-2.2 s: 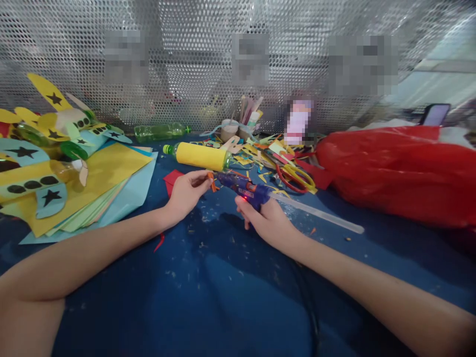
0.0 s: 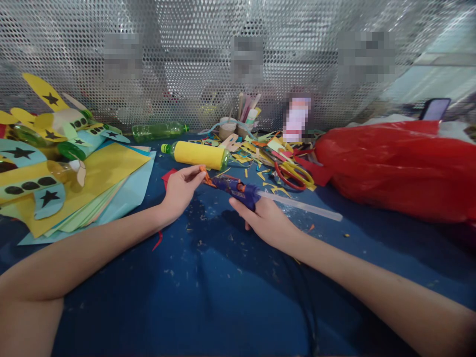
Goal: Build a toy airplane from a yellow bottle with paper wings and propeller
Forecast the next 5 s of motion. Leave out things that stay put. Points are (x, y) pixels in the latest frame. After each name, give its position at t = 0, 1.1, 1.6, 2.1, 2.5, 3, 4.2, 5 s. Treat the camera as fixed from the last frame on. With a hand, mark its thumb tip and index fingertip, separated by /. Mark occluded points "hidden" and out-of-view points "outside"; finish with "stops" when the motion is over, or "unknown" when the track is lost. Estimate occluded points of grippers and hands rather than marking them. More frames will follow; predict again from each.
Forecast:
blue hot glue gun: (240, 191) (355, 200) (326, 196) (344, 203) stops
short orange stick: (205, 175) (208, 176) (209, 177) (215, 179) (216, 179) (219, 178) (221, 180) (224, 180)
short orange stick: (208, 179) (210, 182) (211, 182) (217, 183) (218, 183) (216, 181) hidden hidden
left hand: (207, 172)/(208, 169) (209, 174)/(210, 169) (210, 176)/(211, 171) (215, 176)/(214, 172) (217, 178)/(215, 173) (219, 181)/(212, 177) (221, 184)/(215, 181) (219, 181)/(217, 181)
right hand: (229, 199)/(241, 217) (357, 179)/(338, 210) (300, 198)/(320, 220) (213, 191)/(217, 188) (217, 188)/(220, 189) (223, 181)/(224, 180) stops

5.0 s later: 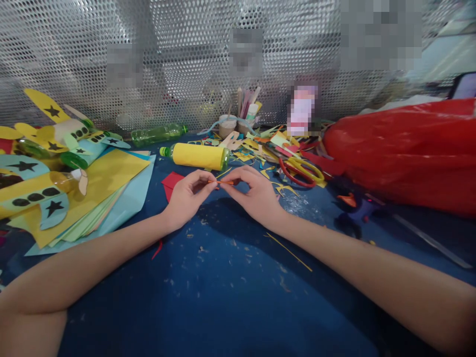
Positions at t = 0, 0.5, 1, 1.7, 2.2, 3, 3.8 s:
red paper wing: (171, 181) (171, 181) (171, 181) (171, 181) (182, 186) (183, 186) (225, 208)
left hand: (218, 184)/(215, 183) (213, 181)/(210, 178) (216, 185)/(214, 183) (206, 179)/(210, 173) (177, 176)/(172, 176) (179, 172)/(181, 170) (212, 195)/(211, 191)

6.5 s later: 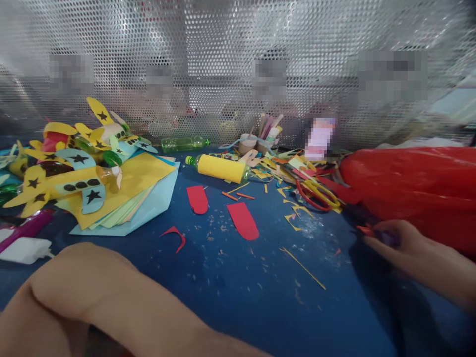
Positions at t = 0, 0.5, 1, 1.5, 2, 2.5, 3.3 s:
blue hot glue gun: (383, 234) (340, 212) (284, 184) (258, 196) (257, 193) (257, 195) (262, 194)

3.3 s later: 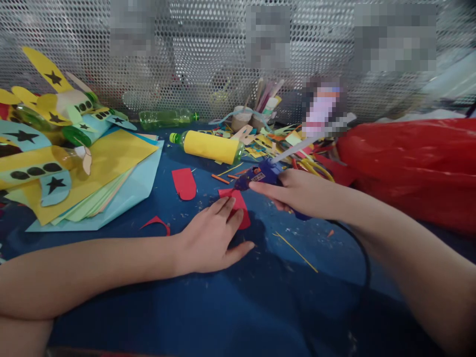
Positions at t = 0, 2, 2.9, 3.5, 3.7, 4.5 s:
blue hot glue gun: (261, 178) (365, 218) (365, 214) stops
short orange stick: (237, 178) (237, 178) (234, 179) (226, 188) stops
right hand: (248, 187)/(281, 210) (337, 187)/(378, 215) (233, 178)/(230, 180) (233, 183)/(231, 188) (233, 185)/(231, 188) (232, 187)/(231, 191)

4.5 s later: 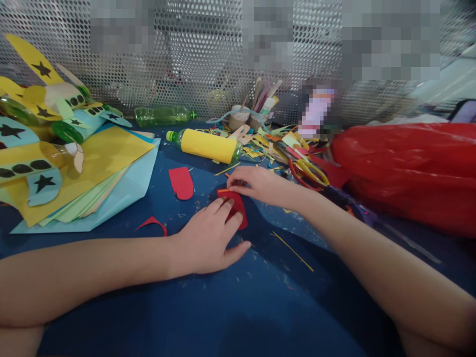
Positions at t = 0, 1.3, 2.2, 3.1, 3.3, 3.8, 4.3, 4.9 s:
left hand: (249, 243)/(239, 216) (249, 243)/(239, 217) (220, 191)/(221, 191) (223, 192)/(224, 195) (223, 192)/(224, 195) (223, 190)/(224, 194) (229, 196)/(228, 188) (224, 194)/(226, 194)
right hand: (230, 187)/(229, 190) (235, 189)/(229, 187) (238, 191)/(234, 191) (238, 191)/(229, 191) (239, 191)/(234, 194) (248, 184)/(241, 185) (238, 189)/(236, 193) (237, 193)/(232, 192)

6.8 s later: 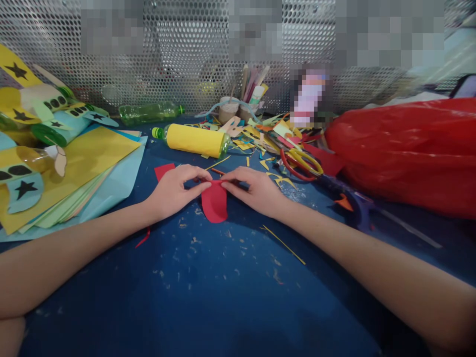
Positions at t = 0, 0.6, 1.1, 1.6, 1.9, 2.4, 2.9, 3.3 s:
red paper wing: (214, 202) (218, 212) (216, 206) (215, 204) (213, 206) (215, 207) (213, 208) (211, 200)
left hand: (208, 184)/(211, 181) (215, 196)/(217, 195) (211, 186)/(215, 185) (207, 185)/(211, 182) (209, 185)/(212, 184) (208, 186)/(212, 184) (209, 187)/(214, 186) (207, 179)/(211, 177)
right hand: (224, 184)/(218, 183) (219, 194)/(219, 193) (222, 187)/(216, 186) (224, 183)/(217, 182) (223, 185)/(215, 185) (223, 185)/(215, 182) (222, 189)/(218, 189) (224, 182)/(214, 180)

